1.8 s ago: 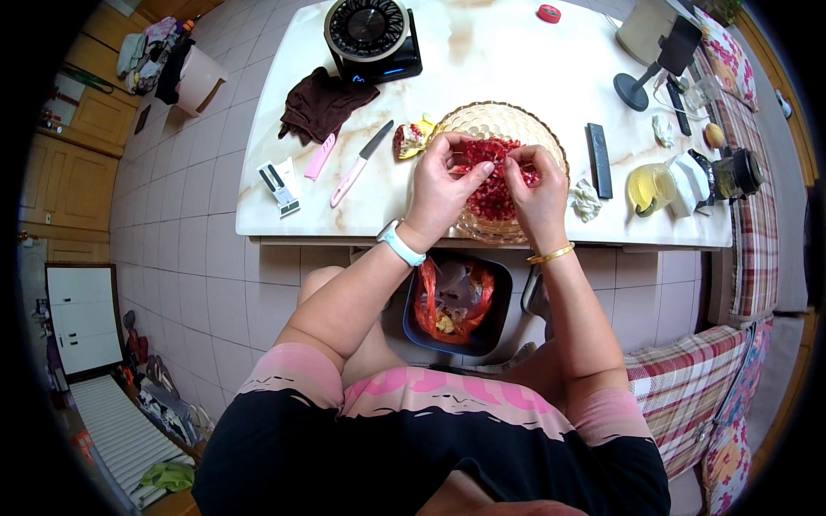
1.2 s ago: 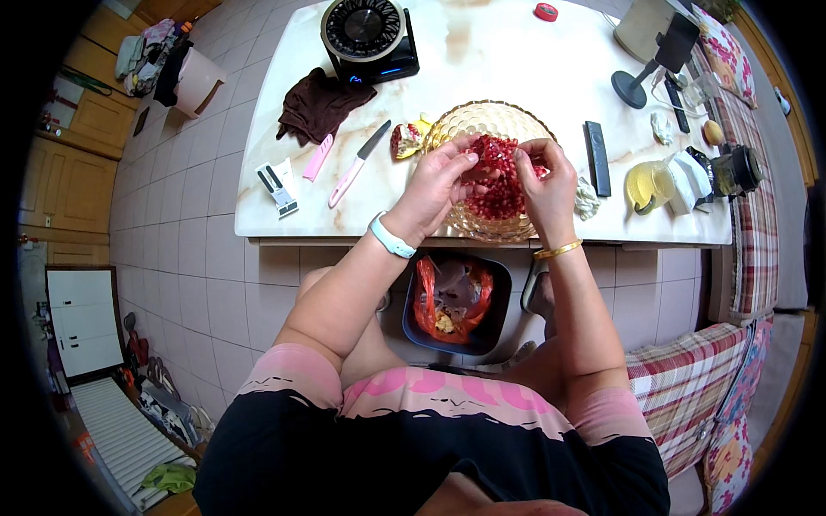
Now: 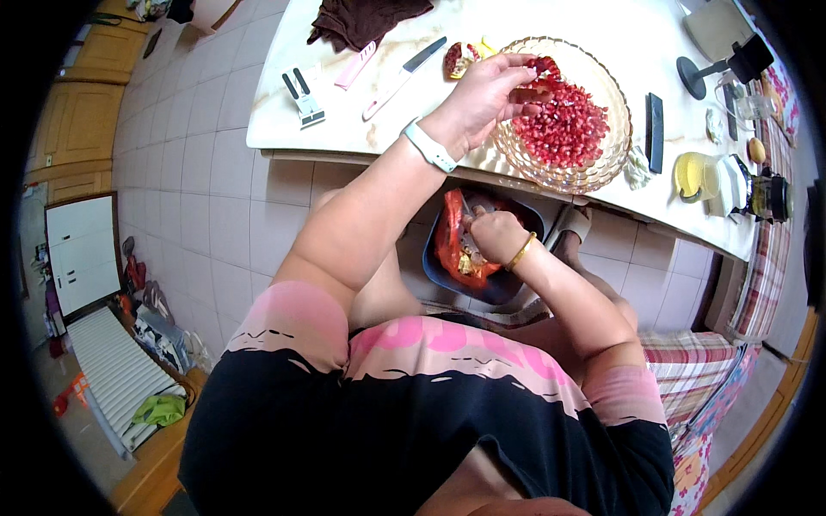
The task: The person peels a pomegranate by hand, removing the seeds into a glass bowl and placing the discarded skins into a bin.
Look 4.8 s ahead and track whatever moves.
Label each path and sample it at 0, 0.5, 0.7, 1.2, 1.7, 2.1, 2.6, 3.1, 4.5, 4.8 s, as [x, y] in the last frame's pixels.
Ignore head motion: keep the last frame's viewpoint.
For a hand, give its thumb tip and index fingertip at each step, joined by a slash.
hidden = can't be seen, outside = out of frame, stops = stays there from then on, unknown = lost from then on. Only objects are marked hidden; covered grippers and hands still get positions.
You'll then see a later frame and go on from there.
small pomegranate chunk: [543, 71] [552, 67] [568, 86] [564, 85] [543, 67] [538, 68] [546, 72] [552, 79] [535, 56] [537, 61]
left hand: [529, 73]/[535, 65] [541, 71]/[545, 60] [549, 83]/[561, 72] [552, 88]/[558, 74] [532, 73]/[538, 58] [531, 78]/[536, 62] [539, 81]/[535, 61] [527, 72]/[547, 73] [506, 50]/[529, 56] [511, 53]/[532, 57]
right hand: [478, 237]/[476, 228] [531, 169]/[541, 166] [580, 111]/[587, 106] [583, 113]/[588, 106] [506, 211]/[500, 203] [479, 232]/[485, 229] [470, 225]/[477, 216] [573, 127]/[574, 122] [476, 242]/[486, 242] [476, 231]/[479, 230]

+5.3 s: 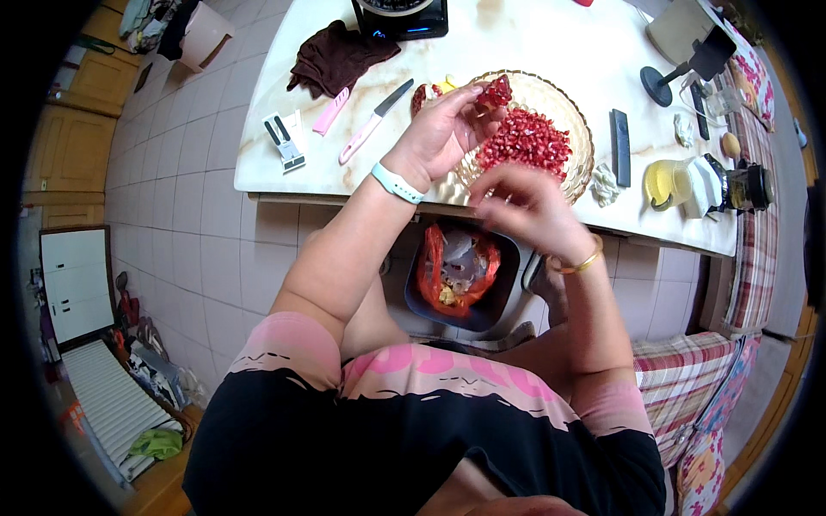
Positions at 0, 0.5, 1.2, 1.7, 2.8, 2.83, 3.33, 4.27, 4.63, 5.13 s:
small pomegranate chunk: [496, 93] [521, 124] [520, 117] [525, 124] [523, 130] [523, 130] [526, 137] [522, 127] [521, 119] [521, 119]
left hand: [471, 90]/[492, 91] [502, 116]/[517, 120] [519, 132]/[515, 110] [522, 136]/[522, 116] [520, 140]/[523, 118] [521, 141]/[523, 118] [518, 144]/[524, 130] [519, 136]/[517, 123] [514, 128]/[516, 113] [513, 124]/[517, 115]
right hand: [486, 207]/[478, 184] [531, 143]/[532, 111] [547, 116]/[536, 107] [544, 123]/[538, 115] [546, 121]/[534, 121] [545, 122]/[534, 122] [544, 126]/[534, 130] [542, 129]/[544, 123] [553, 130]/[550, 120] [538, 129]/[536, 118]

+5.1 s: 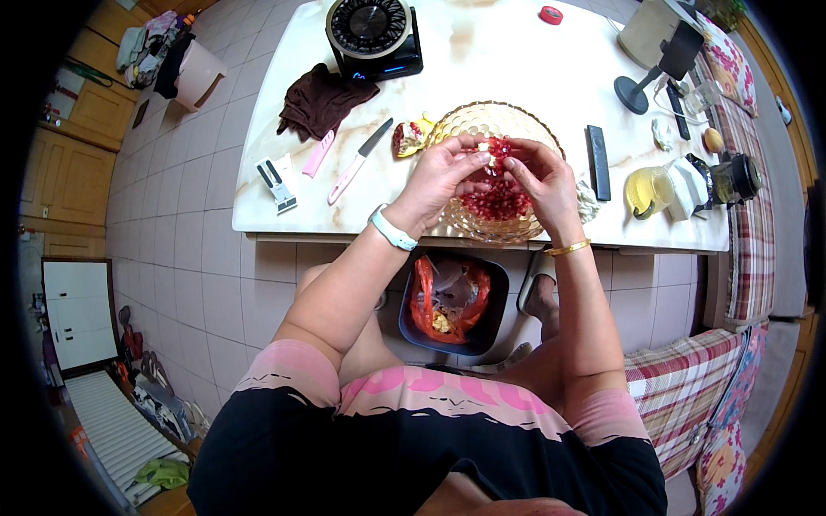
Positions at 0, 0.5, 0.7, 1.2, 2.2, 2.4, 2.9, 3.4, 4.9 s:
small pomegranate chunk: [492, 148] [490, 152] [497, 160] [497, 163] [492, 159] [493, 159] [492, 153] [491, 155] [475, 157]
left hand: [484, 155]/[488, 145] [493, 161]/[489, 145] [499, 175]/[494, 155] [499, 175]/[493, 157] [495, 170]/[489, 152] [496, 171]/[489, 152] [492, 165]/[487, 146] stops

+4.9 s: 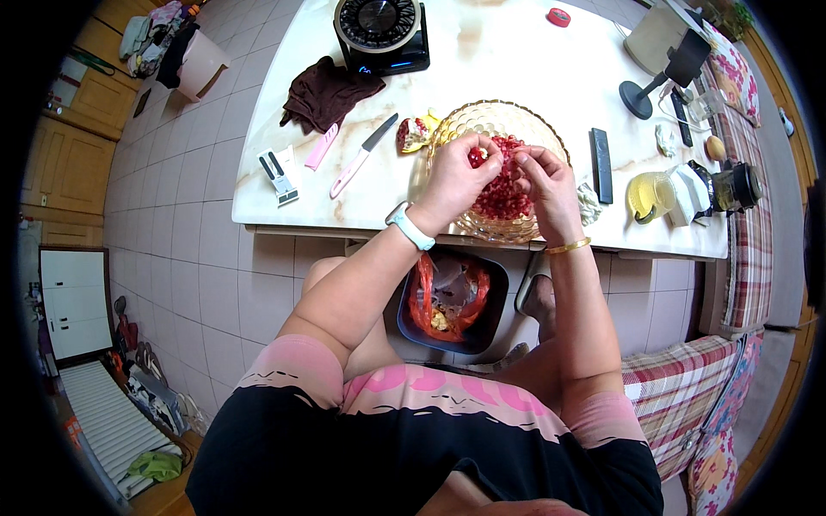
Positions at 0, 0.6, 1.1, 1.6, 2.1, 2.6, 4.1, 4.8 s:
small pomegranate chunk: [480, 155] [478, 139] [465, 137] [462, 127] [471, 131] [483, 140] [503, 152] [501, 155]
left hand: [499, 161]/[494, 156] [481, 148]/[493, 131] [469, 146]/[482, 123] [458, 127]/[457, 104] [473, 136]/[467, 111] [492, 155]/[486, 130] [504, 164]/[503, 144] [503, 167]/[500, 149]
right hand: [521, 155]/[516, 151] [524, 164]/[526, 158] [506, 180]/[505, 177] [468, 266]/[464, 260] [451, 299]/[455, 296] [514, 151]/[518, 136] [512, 154]/[511, 143] [517, 149]/[503, 147]

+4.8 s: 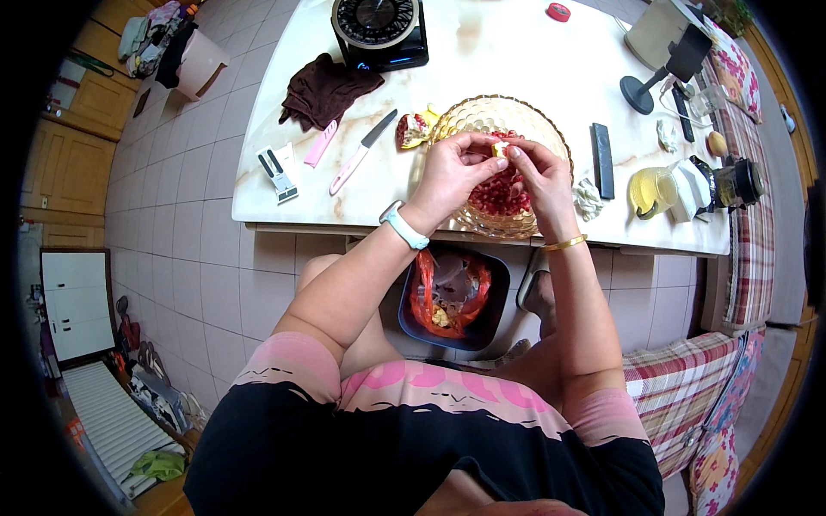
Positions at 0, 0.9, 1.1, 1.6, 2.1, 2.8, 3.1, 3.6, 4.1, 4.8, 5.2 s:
left hand: [503, 163]/[500, 144] [502, 164]/[500, 147] [502, 164]/[501, 146] [499, 159]/[496, 137] [501, 162]/[492, 140] [498, 163]/[492, 144] [497, 166]/[494, 147] [497, 166]/[494, 148] [496, 165]/[491, 144] [487, 139]/[482, 130] [492, 145]/[491, 133]
right hand: [517, 144]/[503, 142] [530, 144]/[511, 144] [520, 146]/[507, 147] [523, 144]/[516, 140] [511, 148]/[509, 145] [509, 157]/[512, 151] [510, 158]/[514, 153] [511, 163]/[514, 150] [512, 161]/[514, 150] [507, 155]/[515, 131] [523, 144]/[512, 145]

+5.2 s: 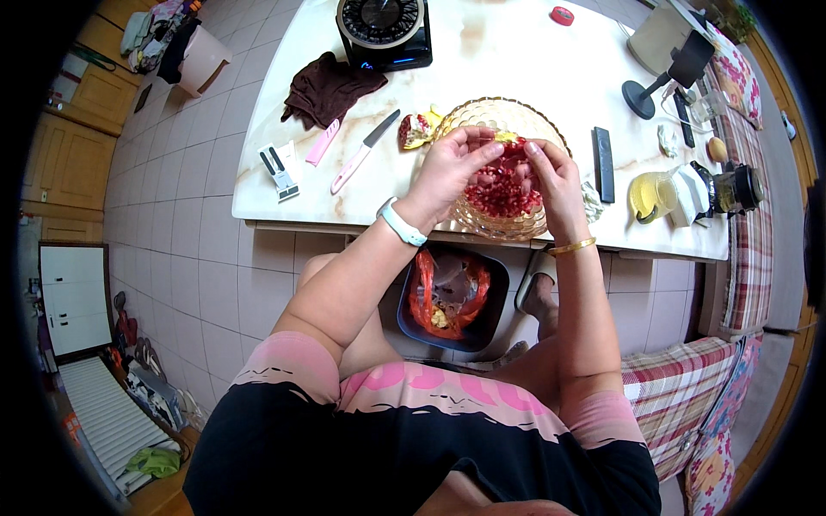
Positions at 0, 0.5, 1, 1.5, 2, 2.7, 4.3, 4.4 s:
small pomegranate chunk: [507, 142] [504, 145] [504, 150] [502, 146] [482, 146] [483, 157] stops
left hand: [496, 147]/[494, 135] [503, 153]/[502, 140] [505, 156]/[504, 143] [499, 151]/[500, 140] [499, 149]/[496, 138] [501, 157]/[499, 152] stops
right hand: [526, 147]/[516, 147] [527, 145]/[523, 136] [529, 147]/[520, 145] [531, 147]/[521, 140] [523, 155]/[520, 140] [514, 159]/[513, 145] stops

